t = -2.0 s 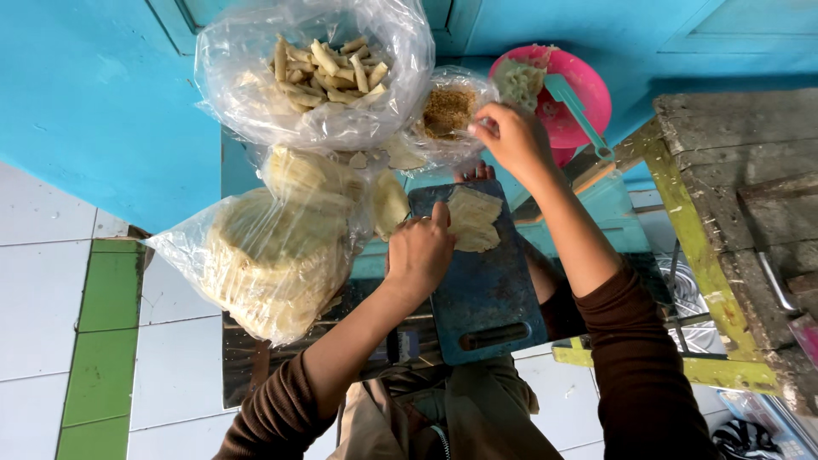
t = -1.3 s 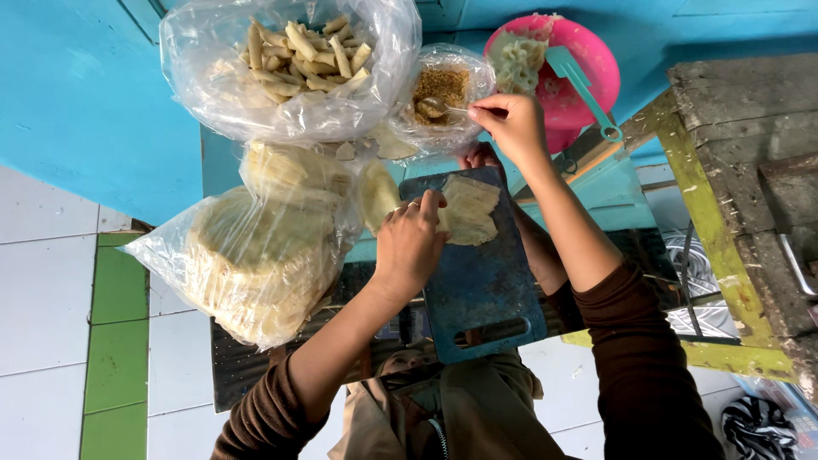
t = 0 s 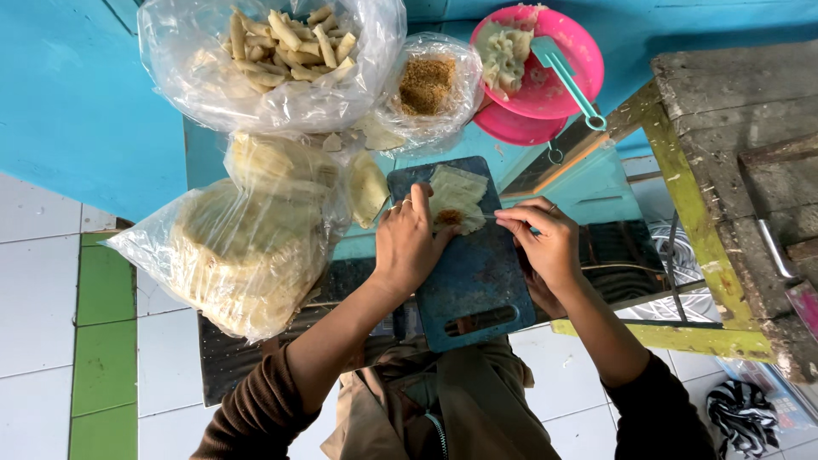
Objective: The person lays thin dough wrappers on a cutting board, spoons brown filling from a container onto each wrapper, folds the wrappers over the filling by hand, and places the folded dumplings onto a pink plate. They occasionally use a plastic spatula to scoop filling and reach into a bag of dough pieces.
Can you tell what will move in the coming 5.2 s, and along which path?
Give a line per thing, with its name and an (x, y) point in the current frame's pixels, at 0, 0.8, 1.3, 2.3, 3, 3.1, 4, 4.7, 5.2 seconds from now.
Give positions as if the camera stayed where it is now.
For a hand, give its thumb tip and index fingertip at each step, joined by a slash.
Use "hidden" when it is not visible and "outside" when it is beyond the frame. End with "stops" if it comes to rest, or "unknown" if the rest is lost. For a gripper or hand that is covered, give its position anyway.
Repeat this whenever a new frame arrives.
small clear plastic spoon: (476, 216) (480, 142) (449, 113) stops
thin pale dough wrapper: (456, 202) (456, 202) (457, 202) (452, 197) (452, 195) (453, 193) (450, 194) (446, 192) (445, 186)
left hand: (455, 231)/(427, 193) (436, 225)/(424, 186) (437, 229)/(435, 192) (433, 223)/(436, 215) (432, 214)/(436, 211) (437, 220)/(435, 213) (428, 204)/(428, 204) (432, 195)/(427, 196) (440, 178)/(425, 170)
right hand: (500, 220)/(501, 212) (506, 146)/(502, 141) (465, 165)/(484, 151) (460, 230)/(459, 217) (459, 217)/(459, 210) (456, 223)/(460, 213) (451, 218)/(454, 207) (449, 210)/(454, 198) (453, 188)/(457, 180)

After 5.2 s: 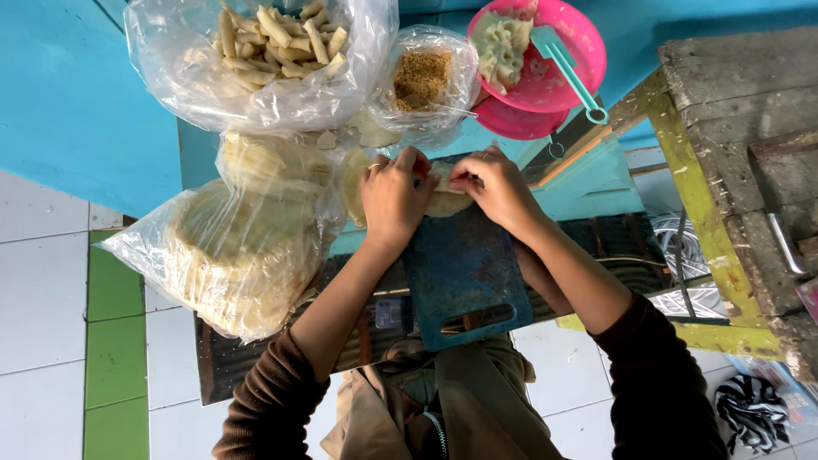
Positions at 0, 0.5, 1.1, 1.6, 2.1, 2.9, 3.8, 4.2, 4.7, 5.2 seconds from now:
small clear plastic spoon: (447, 109) (447, 109) (447, 109) (447, 109) (447, 109) (447, 109) (447, 109) (433, 103) (439, 91) (454, 99)
thin pale dough wrapper: (444, 183) (447, 177) (447, 169) (451, 175) (453, 175) (306, 45) hidden hidden hidden hidden
left hand: (439, 174)/(424, 166) (435, 190)/(423, 171) (437, 195)/(423, 169) (455, 184)/(447, 158) (445, 179)/(444, 168) (304, 53)/(294, 41) (429, 190)/(414, 183) (431, 199)/(414, 180) (429, 204)/(418, 191) (418, 201)/(420, 180)
right hand: (452, 185)/(456, 175) (478, 184)/(454, 157) (460, 160)/(468, 139) (468, 160)/(464, 162) (471, 158)/(476, 154) (446, 181)/(449, 172) (457, 115)/(469, 98) (447, 87)/(446, 83) (462, 76)/(456, 77) (483, 87)/(477, 83)

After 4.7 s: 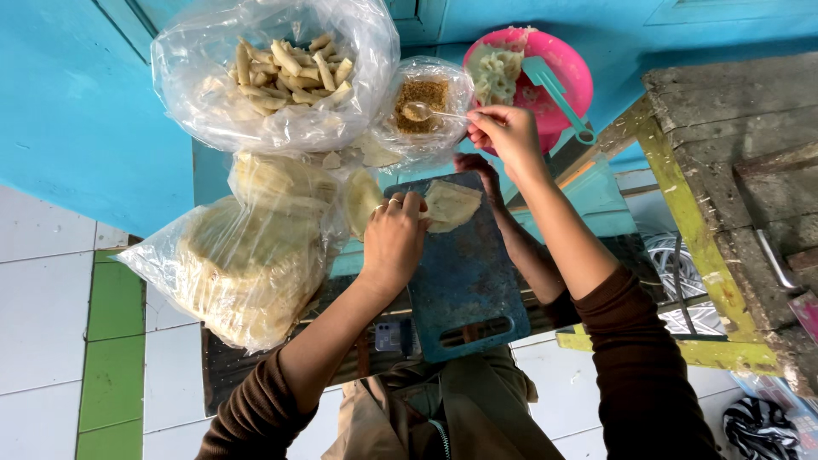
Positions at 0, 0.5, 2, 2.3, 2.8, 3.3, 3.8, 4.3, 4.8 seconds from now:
small clear plastic spoon: (438, 114) (452, 121) (477, 210) (478, 212) (478, 125) (444, 128) stops
left hand: (429, 220)/(419, 208) (418, 218)/(420, 197) (423, 224)/(418, 194) (427, 226)/(418, 195) (429, 226)/(426, 194) (435, 235)/(432, 212) (431, 218)/(424, 215) (435, 225)/(432, 219) (432, 231)/(435, 227)
right hand: (460, 100)/(454, 101) (479, 110)/(474, 107) (514, 212)/(510, 203) (525, 209)/(520, 201) (523, 127)/(516, 118) (473, 192)/(477, 186) (465, 238)/(450, 227) (476, 206)/(487, 199) (467, 206)/(472, 192)

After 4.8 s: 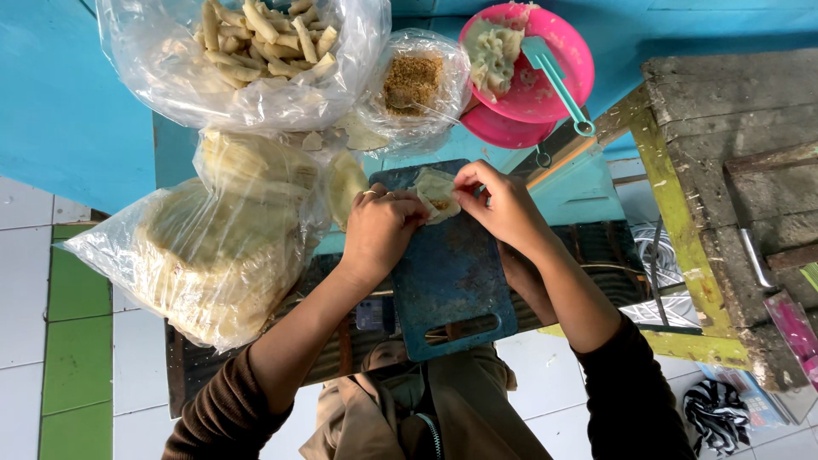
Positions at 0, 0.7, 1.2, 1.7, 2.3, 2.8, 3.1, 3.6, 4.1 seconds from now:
thin pale dough wrapper: (437, 195) (432, 193) (426, 189) (426, 195) (428, 192) (430, 191) (428, 191) (428, 188) (425, 182)
left hand: (418, 220)/(421, 216) (418, 213)/(420, 209) (425, 203)/(414, 186) (432, 212)/(416, 187) (415, 206)/(411, 193) (421, 203)/(416, 199) (418, 196)/(406, 191) (418, 191)/(408, 188) (419, 184)/(412, 181)
right hand: (455, 195)/(461, 180) (441, 215)/(434, 187) (432, 206)/(437, 184) (435, 200)/(438, 179) (431, 205)/(441, 183) (441, 203)/(445, 194) (439, 198)/(445, 187) (438, 192)/(441, 183) (439, 185)/(438, 175)

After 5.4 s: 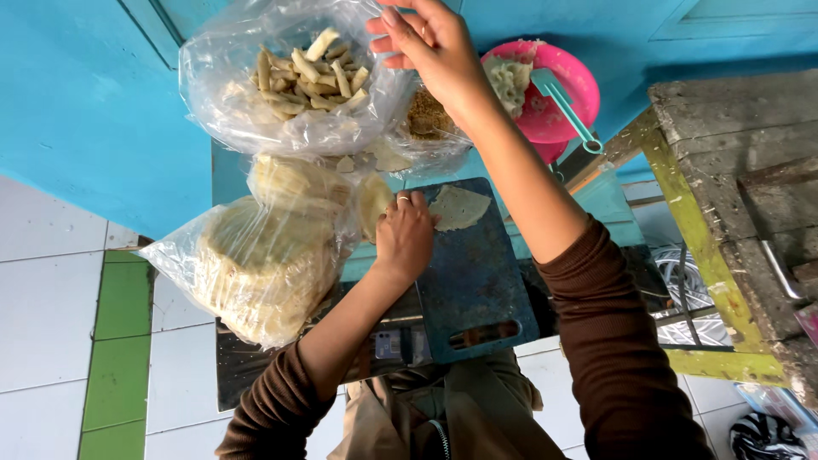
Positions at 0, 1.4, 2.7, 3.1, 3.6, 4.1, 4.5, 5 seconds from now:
small clear plastic spoon: hidden (461, 113) (471, 145) (484, 209) stops
left hand: (437, 219)/(416, 204) (449, 220)/(432, 194) (450, 227)/(429, 200) (458, 229)/(429, 202) (458, 229)/(430, 203) (452, 222)/(425, 201) (447, 222)/(425, 202) (443, 213)/(425, 198)
right hand: (379, 2)/outside (482, 98)/(477, 92) (504, 144)/(499, 136) (516, 206)/(511, 199) stops

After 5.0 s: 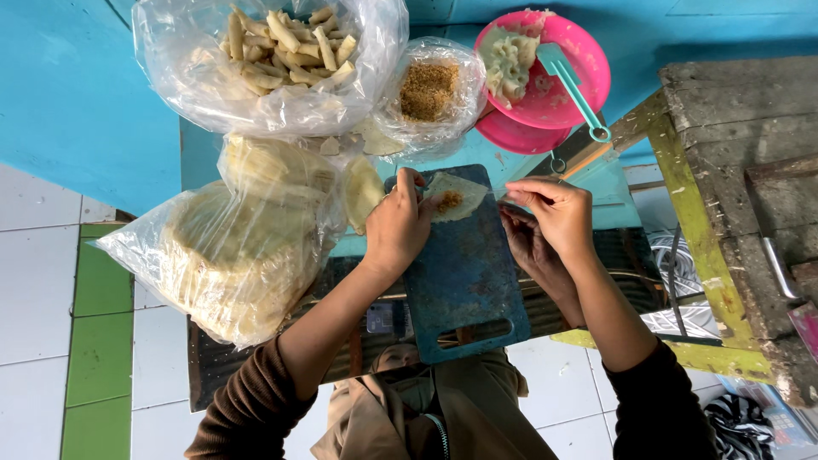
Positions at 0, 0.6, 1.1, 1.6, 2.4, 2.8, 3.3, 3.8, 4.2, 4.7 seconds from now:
small clear plastic spoon: (476, 197) (483, 154) (457, 99) stops
thin pale dough wrapper: (454, 198) (454, 198) (451, 197) (451, 198) (445, 196) (443, 193) (445, 192) (441, 187) stops
left hand: (435, 199)/(416, 183) (428, 207)/(416, 179) (442, 223)/(425, 184) (431, 219)/(433, 209) (431, 208)/(434, 205) (430, 201)/(425, 194) (435, 203)/(433, 199) (433, 198)/(433, 193) (435, 200)/(432, 197) (436, 192)/(430, 189)
right hand: (518, 192)/(513, 184) (518, 150)/(513, 140) (463, 177)/(478, 160) (471, 197)/(486, 188) (460, 210)/(453, 189) (446, 220)/(442, 206) (451, 223)/(451, 196) (447, 200)/(455, 183) (453, 203)/(455, 193) (453, 193)/(456, 184)

